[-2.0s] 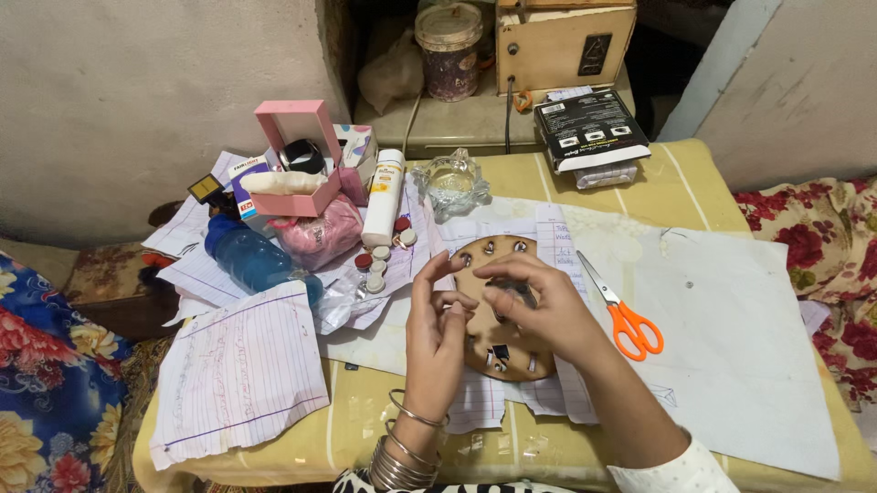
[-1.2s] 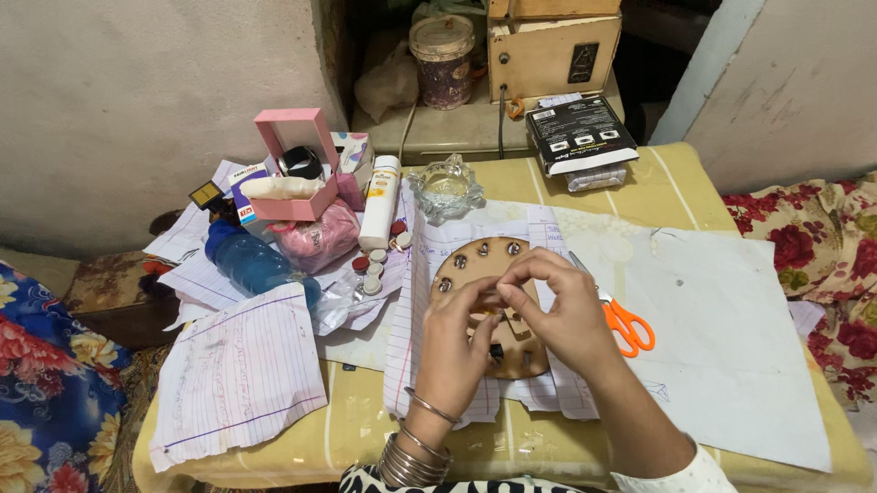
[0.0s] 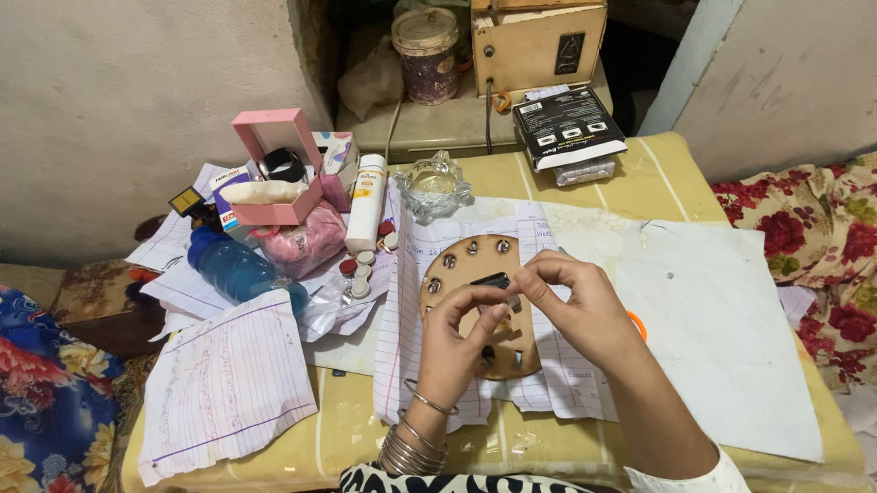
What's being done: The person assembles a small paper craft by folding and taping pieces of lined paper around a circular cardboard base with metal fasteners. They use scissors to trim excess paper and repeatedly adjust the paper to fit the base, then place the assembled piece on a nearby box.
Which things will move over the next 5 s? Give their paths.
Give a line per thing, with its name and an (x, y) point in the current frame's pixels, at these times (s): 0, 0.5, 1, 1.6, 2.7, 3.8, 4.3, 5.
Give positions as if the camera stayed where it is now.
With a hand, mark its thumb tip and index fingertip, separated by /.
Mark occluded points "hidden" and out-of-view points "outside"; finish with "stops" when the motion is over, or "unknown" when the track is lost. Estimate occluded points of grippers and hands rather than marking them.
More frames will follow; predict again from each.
orange-handled scissors: (636, 325) (636, 325) (603, 311) (606, 287) (563, 348) (621, 295) stops
small yellow tape roll: (502, 325) (519, 344) (496, 341) (468, 337) (451, 353) hidden hidden (387, 319)
lined wrapping paper with blue writing: (404, 315) (404, 315) (404, 315) (404, 315) (404, 315) (404, 315) (416, 317) (450, 289)
left hand: (506, 308)/(505, 298) (507, 315)/(519, 310) (490, 318)/(503, 306) (473, 309)/(479, 288) (465, 323)/(474, 291) (404, 318)/(401, 271) (407, 303)/(407, 266) (462, 336)/(470, 292)
right hand: (518, 281)/(513, 292) (575, 279)/(583, 279) (617, 341)/(635, 337) (618, 319)/(617, 322) (600, 378)/(599, 375) (432, 309)/(433, 300) (494, 263)/(491, 248) (487, 240)/(478, 248)

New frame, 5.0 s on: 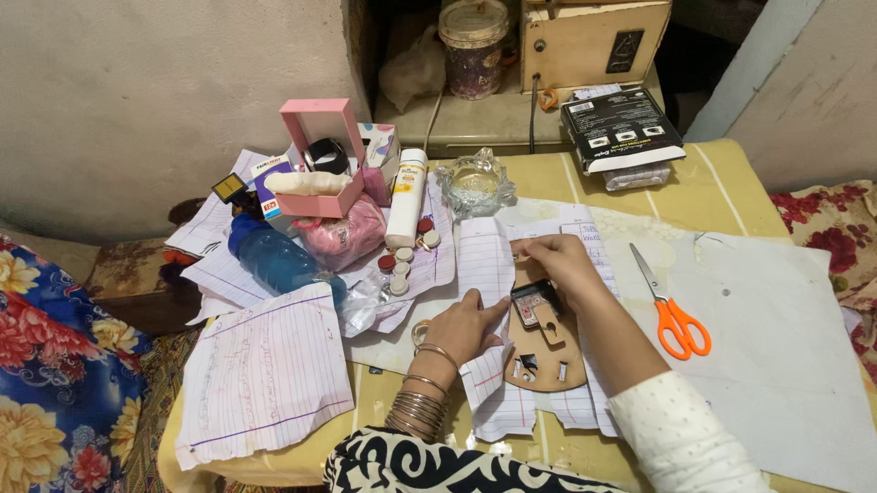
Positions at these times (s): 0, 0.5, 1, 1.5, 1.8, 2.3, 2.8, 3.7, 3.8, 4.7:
lined wrapping paper with blue writing: (486, 294) (485, 275) (493, 271) (492, 266) (493, 266) (493, 265) (493, 277) (501, 322) stops
left hand: (498, 344)/(508, 299) (497, 328)/(505, 303) (499, 305)/(505, 277) (499, 308)/(514, 263) (500, 310)/(513, 265) (500, 310)/(510, 269) (500, 315)/(508, 308) (495, 373)/(513, 365) (490, 387)/(506, 379) (501, 401)/(528, 373)
right hand: (529, 246)/(518, 253) (513, 250)/(504, 251) (528, 254)/(517, 260) (523, 257)/(518, 263) (514, 263)/(521, 267) (521, 259)/(533, 263) (528, 264)/(529, 261) (544, 308)/(536, 296) (560, 304)/(552, 291) (535, 346)/(543, 286)

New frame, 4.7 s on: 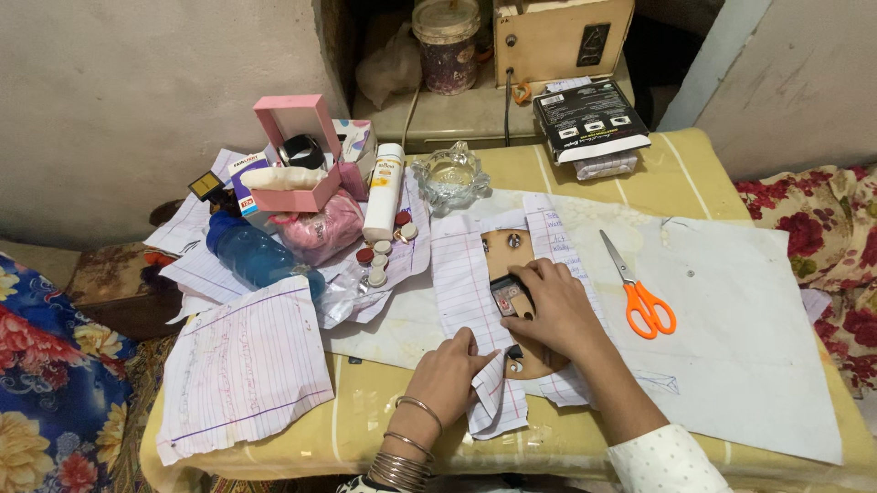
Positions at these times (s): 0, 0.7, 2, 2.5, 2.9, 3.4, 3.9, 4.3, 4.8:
small yellow tape roll: hidden hidden (497, 333) (495, 326) (473, 352) (532, 380) (519, 365) (477, 346) (477, 345)
left hand: (475, 380)/(501, 352) (484, 377)/(499, 359) (464, 331)/(446, 274) (417, 307)/(382, 282) (438, 309)/(412, 265) (469, 314)/(458, 257) (494, 317)/(482, 282) (479, 311)/(489, 297) (469, 308)/(481, 292)
right hand: (506, 325)/(514, 268) (491, 301)/(533, 280) (476, 364)/(474, 312) (507, 342)/(509, 326) (492, 357)/(499, 320) (490, 319)/(494, 304) (494, 303)/(495, 290) (627, 301)/(648, 305) (641, 329)/(657, 322)

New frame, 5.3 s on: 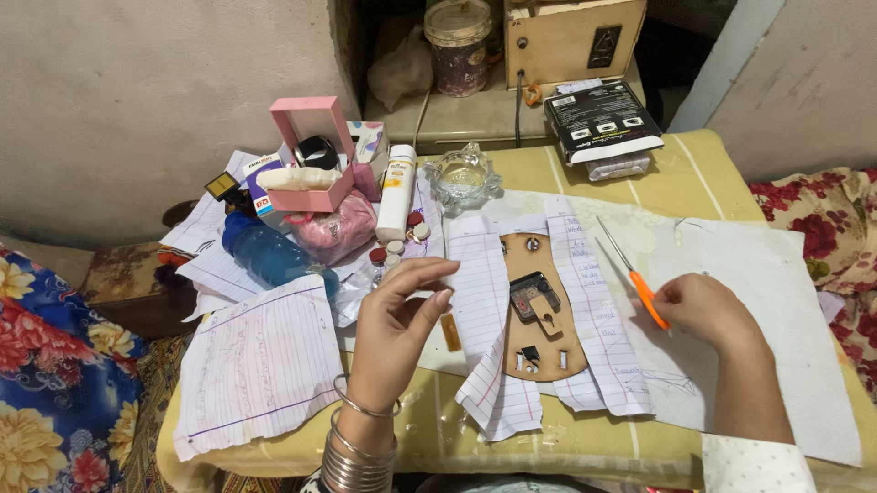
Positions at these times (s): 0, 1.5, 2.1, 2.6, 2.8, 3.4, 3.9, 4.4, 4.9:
orange-handled scissors: (637, 279) (580, 337) (644, 276) (645, 289) stops
small yellow tape roll: (449, 331) (465, 354) (475, 434) (451, 409) (443, 401) (423, 380) stops
lined wrapping paper with blue writing: (480, 299) (480, 299) (480, 299) (480, 299) (480, 299) (509, 326) (501, 321) (481, 307) (469, 298)
left hand: (451, 295)/(457, 267) (470, 325)/(476, 289) (480, 375)/(476, 315) (520, 393)/(497, 323) (515, 391)/(489, 323) (492, 351)/(494, 310) (538, 399)/(524, 342) (527, 397)/(513, 362) (537, 399)/(525, 358)
right hand: (650, 312)/(660, 312) (617, 375)/(604, 361) (652, 311)/(674, 308) (560, 355)/(548, 342) (541, 367)/(537, 356) (550, 319)/(537, 312) (544, 314)/(533, 308) (503, 318)/(493, 302) (467, 310)/(484, 257)

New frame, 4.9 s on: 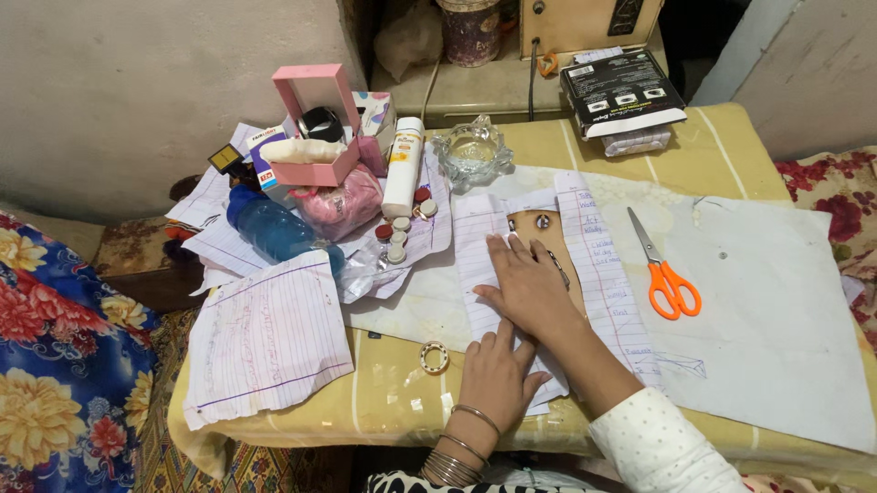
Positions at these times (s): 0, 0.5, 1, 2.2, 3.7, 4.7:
left hand: (546, 381)/(535, 340) (544, 383)/(532, 343) (543, 381)/(537, 327) (543, 381)/(536, 326) (543, 379)/(537, 325) (545, 380)/(524, 317)
right hand: (476, 290)/(496, 236) (480, 283)/(519, 225) (515, 236)/(539, 202) (511, 231)/(524, 200) (533, 220)/(542, 199) (549, 321)/(545, 334)

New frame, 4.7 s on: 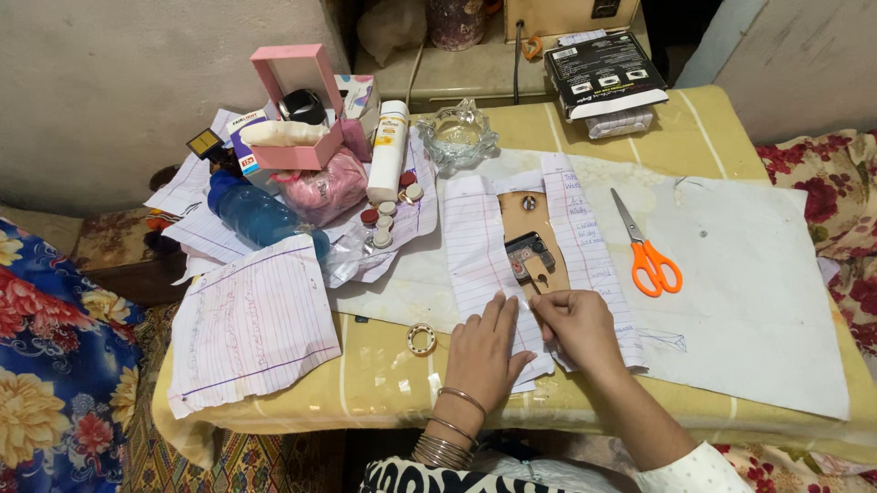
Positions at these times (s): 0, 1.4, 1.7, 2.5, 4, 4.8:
small yellow tape roll: (421, 340) (421, 340) (421, 340) (378, 348) (418, 293) (418, 293)
left hand: (532, 358)/(511, 297) (534, 355)/(526, 303) (509, 327)/(495, 282) (356, 327)/(350, 295) (482, 365)/(488, 344) (477, 323)/(475, 312)
right hand: (536, 300)/(532, 313) (542, 296)/(555, 309) (558, 294)/(573, 303) (381, 374)/(379, 330) (649, 349)/(612, 326) (598, 299)/(598, 295)

